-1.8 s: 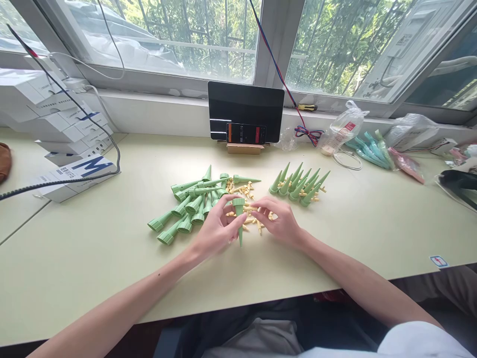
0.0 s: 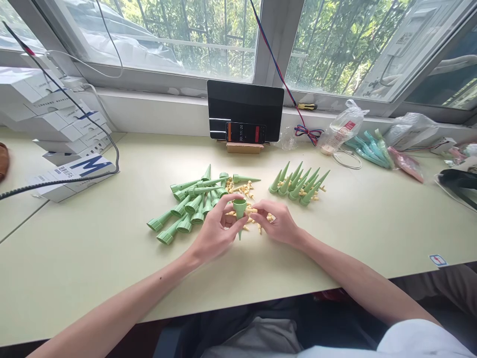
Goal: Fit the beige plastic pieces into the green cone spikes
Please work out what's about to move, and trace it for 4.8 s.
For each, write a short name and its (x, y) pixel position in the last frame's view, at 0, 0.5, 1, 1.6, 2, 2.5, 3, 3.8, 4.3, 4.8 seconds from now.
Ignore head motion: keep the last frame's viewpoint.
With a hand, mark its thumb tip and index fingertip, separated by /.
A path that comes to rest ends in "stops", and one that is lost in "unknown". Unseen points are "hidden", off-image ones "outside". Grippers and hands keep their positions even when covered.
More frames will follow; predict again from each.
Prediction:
right hand: (252, 215)/(251, 216) (253, 214)/(257, 223) (252, 215)/(258, 225) (252, 216)/(253, 220) (255, 213)/(260, 226) (252, 215)/(253, 218) (252, 215)/(254, 215) (252, 216)/(253, 214) (253, 213)/(255, 220) (253, 212)/(257, 222)

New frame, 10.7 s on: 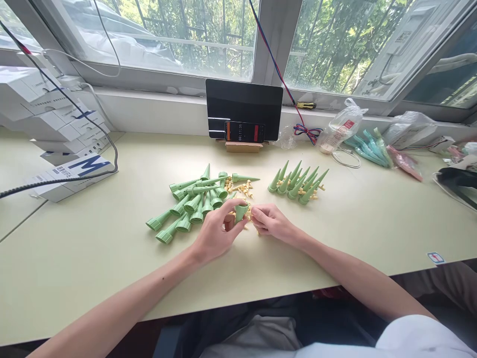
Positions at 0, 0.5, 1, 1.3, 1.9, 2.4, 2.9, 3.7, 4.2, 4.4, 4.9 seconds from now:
green cone spike: (240, 214) (240, 214) (240, 213) (240, 214) (232, 207) (239, 208) (270, 192) (277, 191) (280, 188) stops
beige plastic valve piece: (249, 212) (249, 212) (249, 212) (249, 212) (241, 202) hidden hidden hidden hidden hidden hidden
left hand: (246, 219)/(246, 206) (245, 220)/(246, 207) (245, 219)/(246, 208) (245, 219)/(246, 208) (240, 207)/(232, 198) (240, 202)/(233, 205) (244, 208)/(243, 213) (243, 211)/(240, 230) (243, 219)/(241, 234) (242, 227)/(254, 225) (255, 249)/(258, 249)
right hand: (251, 208)/(264, 222) (250, 207)/(263, 222) (249, 207)/(263, 222) (249, 207)/(263, 222) (252, 207)/(257, 216) (246, 231)/(236, 229) (284, 187)/(279, 189) (280, 179)/(279, 186) (273, 194)/(270, 191) (259, 203)/(255, 202) (251, 202)/(248, 201)

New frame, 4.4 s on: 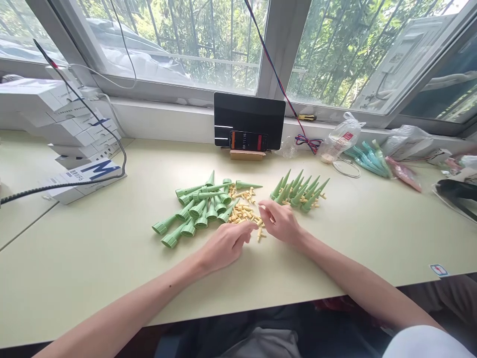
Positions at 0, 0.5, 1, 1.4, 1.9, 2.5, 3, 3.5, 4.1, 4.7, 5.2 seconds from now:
green cone spike: (245, 185) (245, 185) (245, 185) (239, 183) (238, 177) (256, 216) (244, 219) stops
left hand: (245, 232)/(258, 231) (258, 255)/(261, 256) (257, 247)/(261, 249) (247, 233)/(260, 233) (253, 227)/(253, 234) (248, 213)/(250, 207) (247, 210)/(248, 204) (244, 207)/(243, 205) stops
right hand: (263, 210)/(259, 208) (255, 208)/(252, 207) (244, 183)/(242, 179) (239, 190)/(236, 184) (236, 183)/(233, 174) (259, 205)/(254, 203) (258, 203)/(253, 200) (260, 207)/(263, 210) (258, 213)/(261, 216) (259, 210)/(264, 214) (261, 209)/(263, 212)

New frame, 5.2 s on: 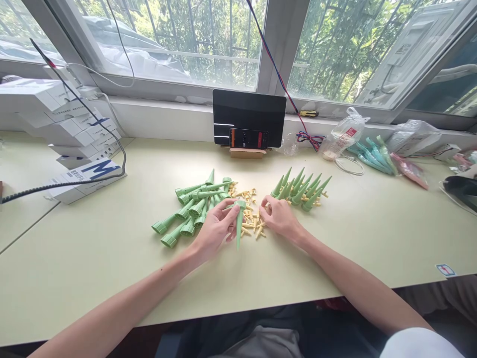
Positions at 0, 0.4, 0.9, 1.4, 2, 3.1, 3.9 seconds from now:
beige plastic valve piece: hidden (264, 209) (265, 208) (266, 207) (264, 201) (253, 205) (252, 208)
right hand: (261, 207)/(263, 211) (263, 208)/(264, 210) (263, 207)/(264, 209) (265, 209)/(264, 211) (262, 200)/(261, 202) (257, 212)/(252, 210) (255, 211)/(250, 210)

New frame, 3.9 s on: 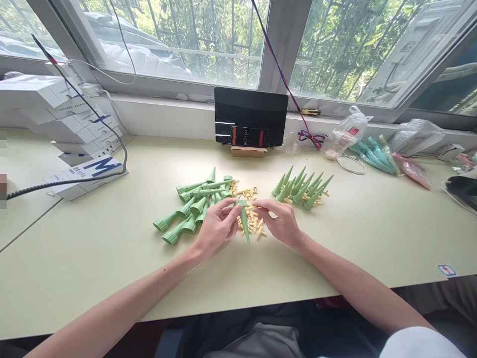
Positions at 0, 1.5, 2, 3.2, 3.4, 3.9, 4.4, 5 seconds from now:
left hand: (245, 206)/(243, 206) (247, 209)/(245, 207) (246, 210)/(245, 207) (244, 206)/(244, 208) (243, 205)/(242, 208) (244, 205)/(243, 211) (246, 206)/(245, 215) (249, 210)/(245, 222)
right hand: (256, 209)/(251, 208) (255, 209)/(260, 220) (251, 214)/(257, 219) (252, 216)/(252, 208) (253, 216)/(250, 207) (254, 214)/(249, 207) (249, 218)/(245, 207) (245, 222)/(241, 205)

